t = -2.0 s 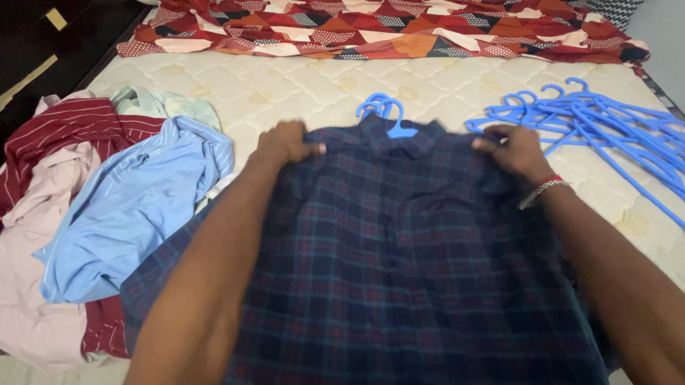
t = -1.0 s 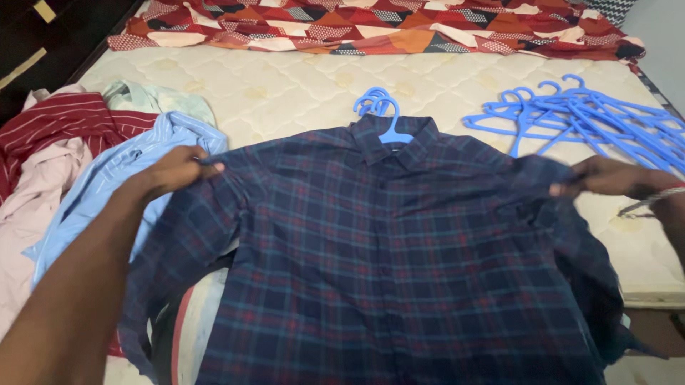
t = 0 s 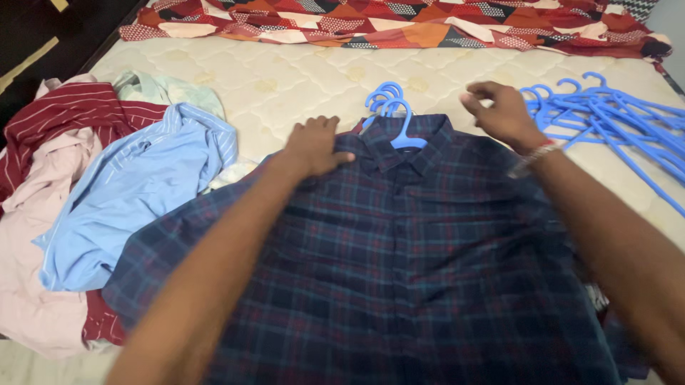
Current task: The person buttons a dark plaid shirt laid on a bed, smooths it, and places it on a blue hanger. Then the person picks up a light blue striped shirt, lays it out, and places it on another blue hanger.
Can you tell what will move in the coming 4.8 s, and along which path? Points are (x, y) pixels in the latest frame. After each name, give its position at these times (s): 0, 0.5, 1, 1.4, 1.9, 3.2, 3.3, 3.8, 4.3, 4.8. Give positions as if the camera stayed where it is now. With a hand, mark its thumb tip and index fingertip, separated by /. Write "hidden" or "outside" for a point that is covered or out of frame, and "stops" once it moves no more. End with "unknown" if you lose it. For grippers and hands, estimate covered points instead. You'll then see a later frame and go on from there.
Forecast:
dark plaid shirt: (400, 262) (407, 259) (406, 253) (404, 252) (402, 253) (404, 250) (405, 250) (402, 244) stops
blue plastic hanger: (407, 141) (407, 141) (412, 112) (407, 118) (407, 122) (414, 120) (422, 116) (418, 109) (414, 133) (412, 100)
left hand: (352, 157)/(336, 126) (355, 149)/(345, 135) (364, 141)/(346, 106) (357, 171)/(345, 131) (326, 193)/(295, 146) (344, 193)/(336, 151) (343, 191)/(334, 149) (345, 140)/(333, 120) (363, 108)/(352, 119) (347, 136)/(334, 120)
right hand: (462, 98)/(470, 89) (417, 116)/(427, 93) (405, 68)/(405, 61) (407, 83)/(416, 66) (444, 183)/(455, 151) (411, 84)/(415, 93) (425, 82)/(429, 92) (423, 70)/(429, 78) (416, 98)/(422, 103) (435, 63)/(433, 69)

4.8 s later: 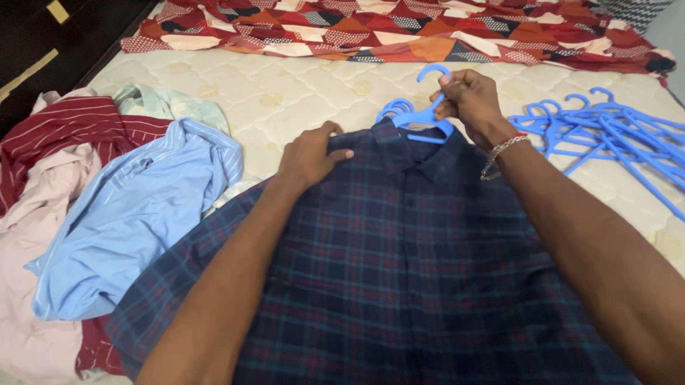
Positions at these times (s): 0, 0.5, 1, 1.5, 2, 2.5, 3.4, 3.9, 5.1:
dark plaid shirt: (409, 267) (406, 268) (408, 266) (406, 278) (407, 299) (396, 311) stops
blue plastic hanger: (424, 118) (409, 129) stops
light blue striped shirt: (133, 217) (133, 217) (133, 217) (133, 217) (133, 217) (133, 217) (131, 216) outside (174, 179)
left hand: (354, 153)/(340, 136) (334, 150)/(314, 152) (337, 156)/(315, 134) (332, 205)/(322, 187) (288, 210)/(281, 202) (138, 231)/(95, 222) (62, 215)/(42, 221) outside (77, 293)/outside
right hand: (444, 77)/(441, 83) (448, 120)/(457, 112) (487, 167)/(494, 143) (455, 192)/(456, 184) (406, 217)/(410, 209) (373, 249)/(383, 220) (363, 241)/(372, 215) (300, 215)/(301, 209) (298, 102)/(288, 64)

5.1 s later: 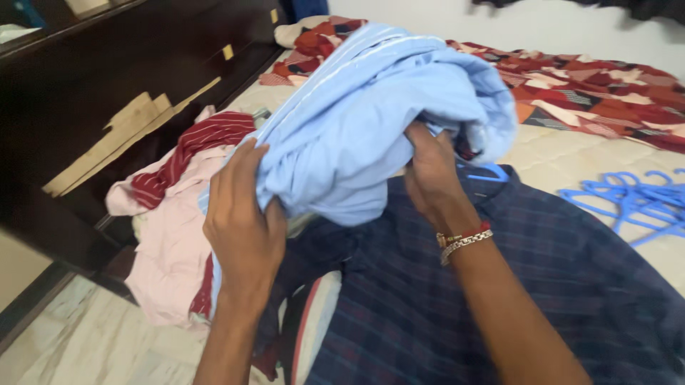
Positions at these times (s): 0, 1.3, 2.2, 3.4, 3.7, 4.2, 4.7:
light blue striped shirt: (369, 128) (457, 310) (452, 309) (476, 348) (477, 351) (476, 357) (503, 356)
left hand: (267, 199)/(261, 147) (426, 297)/(402, 267) (434, 327)/(371, 250) (387, 262)/(376, 251) (443, 283)/(426, 260) (481, 253)/(478, 264) (506, 295)/(509, 263)
right hand: (409, 113)/(402, 91) (486, 309)/(504, 282) (484, 319)/(483, 306) (566, 311)/(574, 307) (527, 320)/(531, 305) (537, 321)/(514, 322) (541, 294)/(562, 263)

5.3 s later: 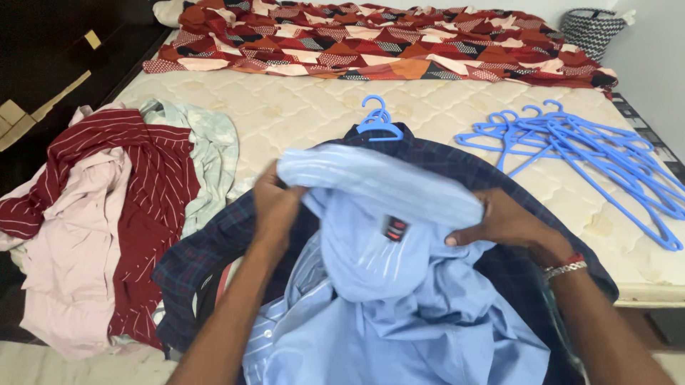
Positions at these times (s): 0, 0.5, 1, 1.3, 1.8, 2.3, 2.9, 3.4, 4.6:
light blue striped shirt: (391, 283) (397, 276) (407, 263) (405, 263) (407, 266) (384, 226) (386, 229) (397, 238) (386, 216)
left hand: (314, 179)/(306, 168) (300, 177)/(282, 188) (243, 157)/(243, 138) (249, 153)/(248, 152) (247, 177)/(255, 164) (268, 152)/(265, 124) (271, 281)/(250, 277) (135, 199)/(136, 202) (171, 261)/(187, 235)
right hand: (451, 236)/(452, 220) (483, 190)/(476, 169) (540, 188)/(547, 175) (564, 182)/(570, 166) (586, 167)/(572, 164) (527, 157)/(535, 137) (511, 262)/(545, 281) (646, 219)/(629, 225) (564, 273)/(565, 267)

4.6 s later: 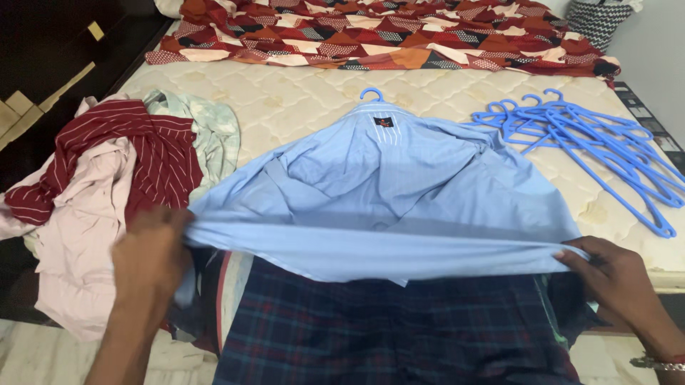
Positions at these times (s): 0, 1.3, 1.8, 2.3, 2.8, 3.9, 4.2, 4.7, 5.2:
light blue striped shirt: (385, 203) (390, 257) (389, 253) (392, 236) (392, 212) (402, 232) (404, 239) (399, 239) (398, 238)
left hand: (177, 247)/(192, 222) (75, 367)/(117, 343) (257, 202)/(234, 181) (298, 154)/(270, 154) (247, 42)/(244, 55) (366, 178)/(378, 158) (326, 188)/(342, 172) (271, 209)/(261, 199) (264, 208)/(252, 206)
right hand: (561, 257)/(563, 252) (649, 258)/(635, 233) (550, 221)/(549, 212) (491, 140)/(509, 150) (519, 80)/(533, 84) (412, 142)/(417, 147) (362, 173)/(360, 177) (400, 144)/(405, 143) (385, 191)/(385, 193)

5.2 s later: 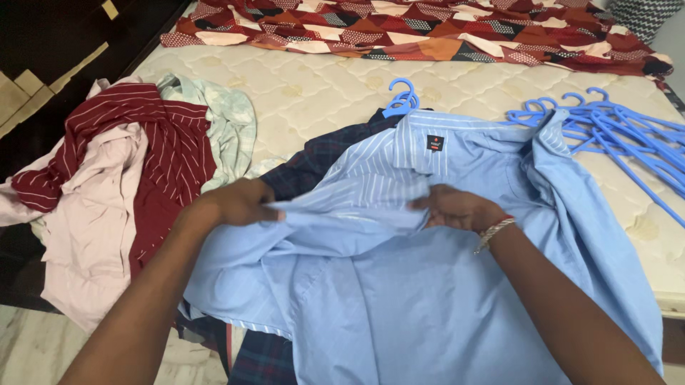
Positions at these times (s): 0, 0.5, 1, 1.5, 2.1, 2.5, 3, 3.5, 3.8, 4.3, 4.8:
light blue striped shirt: (428, 257) (429, 254) (438, 247) (457, 249) (449, 238) (451, 241) (453, 247) (463, 253) (451, 242) (440, 252) (434, 260)
left hand: (283, 217)/(269, 213) (266, 167)/(264, 182) (268, 177)/(263, 184) (272, 201)/(264, 182) (214, 91)/(197, 86) (325, 227)/(293, 234) (284, 213)/(277, 219) (344, 303)/(347, 291) (255, 295)/(258, 270) outside/(253, 377) outside
right hand: (414, 203)/(413, 203) (416, 178)/(427, 167) (356, 254)/(355, 243) (446, 226)/(446, 220) (434, 231)/(424, 207) (441, 267)/(441, 227) (473, 237)/(466, 218) (435, 277)/(429, 247) (449, 263)/(440, 241) (381, 321)/(360, 272) (436, 335)/(430, 328)

